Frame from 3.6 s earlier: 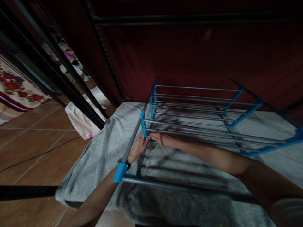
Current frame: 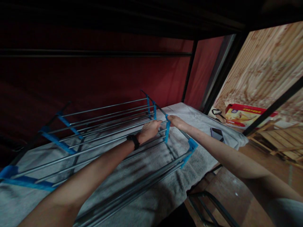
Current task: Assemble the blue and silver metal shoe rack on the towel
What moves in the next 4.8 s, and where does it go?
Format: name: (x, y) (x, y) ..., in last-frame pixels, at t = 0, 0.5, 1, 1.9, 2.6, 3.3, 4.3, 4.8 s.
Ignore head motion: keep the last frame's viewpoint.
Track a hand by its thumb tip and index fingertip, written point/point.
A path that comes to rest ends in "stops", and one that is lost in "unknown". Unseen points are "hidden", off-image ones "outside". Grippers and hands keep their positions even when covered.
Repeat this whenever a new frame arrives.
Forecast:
blue and silver metal shoe rack: (118, 140) (119, 140) (119, 140) (116, 142) (118, 148) (118, 151) (120, 149) (119, 152)
left hand: (160, 126)/(163, 125) (160, 126)/(163, 126) (159, 126)/(162, 126) (151, 135)/(153, 124) outside/(134, 207) (176, 165)/(181, 156) (178, 161)/(181, 154) (178, 161)/(181, 154)
right hand: (167, 117)/(167, 123) (166, 117)/(166, 123) (166, 117)/(166, 122) (167, 114)/(163, 122) (187, 147)/(179, 154) (196, 139)/(183, 140) (196, 140)/(181, 140) unknown

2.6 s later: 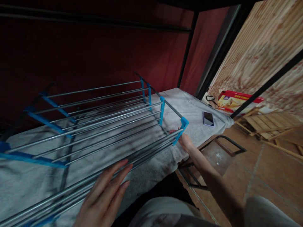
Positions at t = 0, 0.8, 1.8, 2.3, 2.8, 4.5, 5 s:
left hand: (120, 186)/(131, 167) (169, 139)/(173, 133) (170, 136)/(173, 131) (171, 136)/(173, 131) (171, 159)/(177, 152) (168, 142)/(169, 139) (169, 143)/(171, 138)
right hand: (179, 126)/(171, 133) (187, 117)/(176, 120) (187, 118)/(174, 120) unknown

